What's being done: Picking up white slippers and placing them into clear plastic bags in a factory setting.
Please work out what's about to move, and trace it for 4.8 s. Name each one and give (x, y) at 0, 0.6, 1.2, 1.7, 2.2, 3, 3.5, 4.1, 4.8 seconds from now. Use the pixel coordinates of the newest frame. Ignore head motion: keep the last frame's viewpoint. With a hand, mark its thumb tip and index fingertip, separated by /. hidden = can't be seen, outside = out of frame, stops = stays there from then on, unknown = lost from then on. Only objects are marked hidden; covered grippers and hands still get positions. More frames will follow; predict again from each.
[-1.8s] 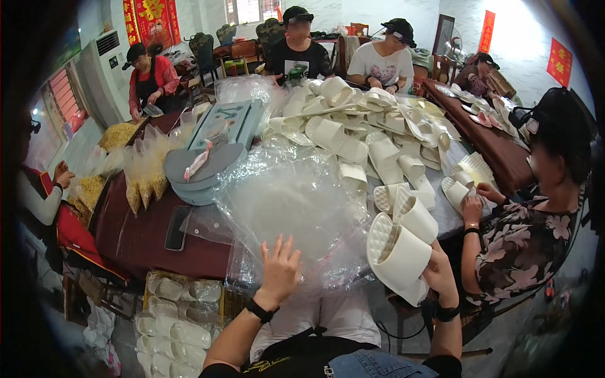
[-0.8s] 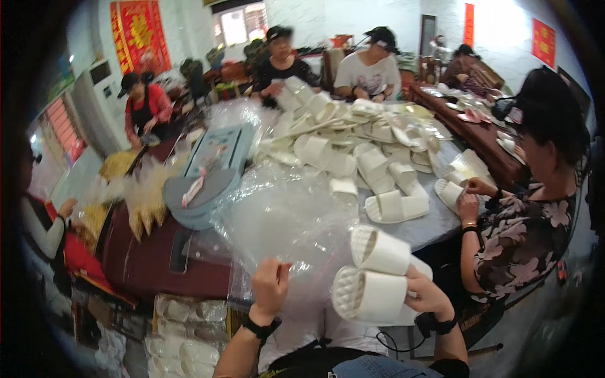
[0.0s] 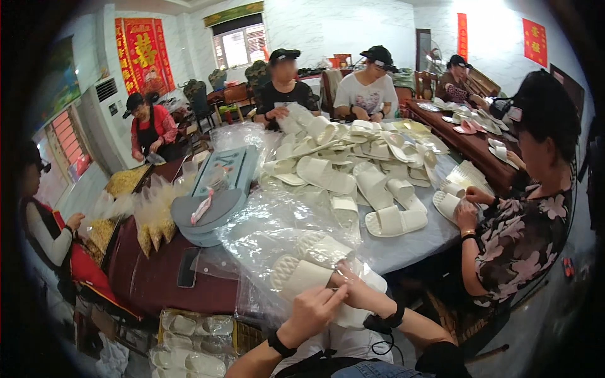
pair of white slippers: (320, 272) (302, 243) (301, 244) (301, 244) (301, 247) (292, 254) (296, 257) (200, 307) outside
clear plastic bag: (288, 250) (287, 257) (301, 255) (295, 255) (295, 256) (284, 257) (281, 254) (195, 311) outside
left hand: (335, 302)/(345, 287) (340, 319)/(340, 300) (290, 305)/(289, 314) (300, 304)/(304, 311) (271, 293)/(276, 295) (267, 294)/(269, 294) (271, 277)/(285, 270) (195, 350)/(201, 335) outside
right hand: (331, 291)/(328, 282) (303, 250)/(295, 241) (398, 271)/(388, 268) (355, 264)/(358, 241) (358, 260)/(352, 247) (345, 262)/(340, 258) (339, 277)/(328, 268) (339, 262)/(327, 243) (338, 263)/(325, 246)

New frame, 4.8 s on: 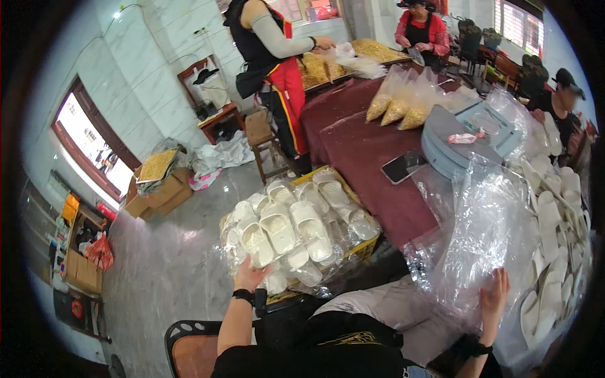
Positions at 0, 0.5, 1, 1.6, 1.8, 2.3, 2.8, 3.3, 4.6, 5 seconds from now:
pair of white slippers: (268, 238) (319, 233) stops
clear plastic bag: (267, 241) (319, 233) stops
pair of white slippers: (555, 306) (555, 306) (553, 311) (552, 299) (562, 297) (537, 330) (520, 353) (533, 322) (489, 322) (490, 297)
clear plastic bag: (482, 236) (482, 236) (482, 236) (482, 236) (482, 236) (482, 244) (484, 249) (488, 240) (498, 249) (498, 259)
left hand: (246, 255)/(257, 255) (309, 226)/(295, 205) (439, 283)/(461, 267) (447, 286)/(465, 277) (440, 285)/(463, 277) (443, 276)/(457, 269) (454, 272)/(466, 267) (465, 259)/(472, 254) (472, 310)/(485, 301) (472, 325)/(488, 320)
right hand: (485, 292)/(498, 271) (481, 284)/(497, 265) (537, 301)/(543, 293) (544, 308)/(544, 306) (551, 316)/(555, 310) (510, 347)/(520, 336) (498, 364)/(510, 353) (506, 344)/(521, 327) (467, 322)/(475, 320) (474, 310)/(481, 305)

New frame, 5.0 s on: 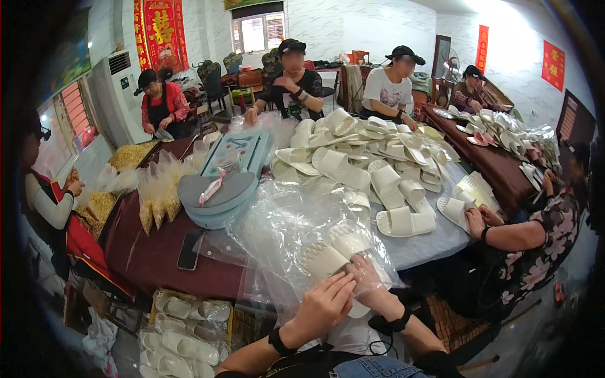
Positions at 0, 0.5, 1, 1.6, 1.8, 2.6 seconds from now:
pair of white slippers: (342, 265) (333, 217) (321, 230) (323, 236) stops
clear plastic bag: (307, 246) (322, 243) (311, 243) (314, 250) (313, 244) (306, 247)
left hand: (349, 296)/(355, 282) (354, 304)/(362, 291) (310, 287)/(310, 269) (301, 294)/(299, 270) (289, 285)/(282, 261) (289, 278)/(296, 275)
right hand: (346, 281)/(346, 273) (321, 234)/(321, 226) (328, 262)/(326, 240) (402, 257)/(401, 246) (362, 256)/(370, 234) (356, 267)/(357, 255)

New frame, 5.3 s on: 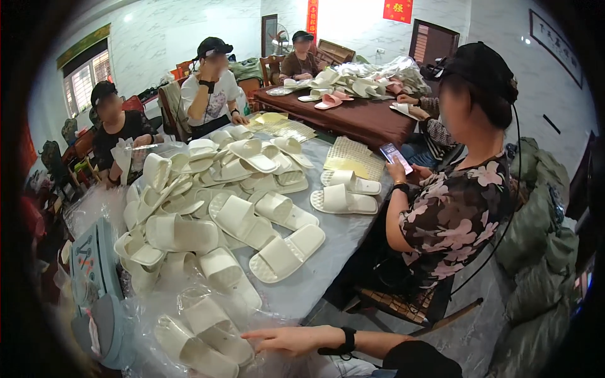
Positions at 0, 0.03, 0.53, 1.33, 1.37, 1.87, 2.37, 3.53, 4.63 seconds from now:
pair of white slippers: (205, 337) (205, 337) (205, 337) (205, 337) (205, 337) (205, 337) (205, 337) (205, 337) (182, 351)
clear plastic bag: (203, 335) (203, 335) (203, 335) (203, 335) (203, 335) (203, 335) (203, 335) (203, 335) (188, 349)
left hand: outside outside/(209, 377) (200, 373)/(203, 373) (191, 377)/outside (190, 377)/outside (192, 373)/(207, 374) (190, 370)/(206, 368) (192, 374)/(197, 368) outside
right hand: (273, 351)/(264, 351) (276, 350)/(263, 351) (286, 295)/(275, 284) (283, 296)/(275, 287) (283, 296)/(275, 287) (282, 297)/(274, 287) (282, 297)/(276, 288) (281, 295)/(276, 287) (254, 329)/(235, 307)

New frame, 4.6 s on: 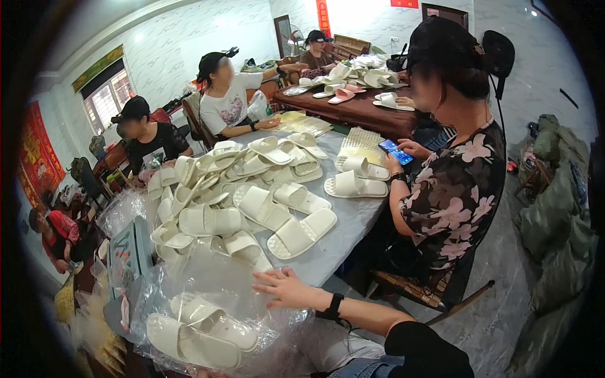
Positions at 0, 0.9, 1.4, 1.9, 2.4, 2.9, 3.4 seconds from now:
pair of white slippers: (201, 331) outside hidden hidden outside hidden outside
clear plastic bag: (208, 331) outside hidden hidden outside hidden hidden
left hand: (211, 373)/outside outside unknown
right hand: (266, 309)/(250, 289) (262, 297)/(250, 283) (273, 272)/(261, 264) (276, 269)/(264, 261) (279, 265)/(267, 256) unknown

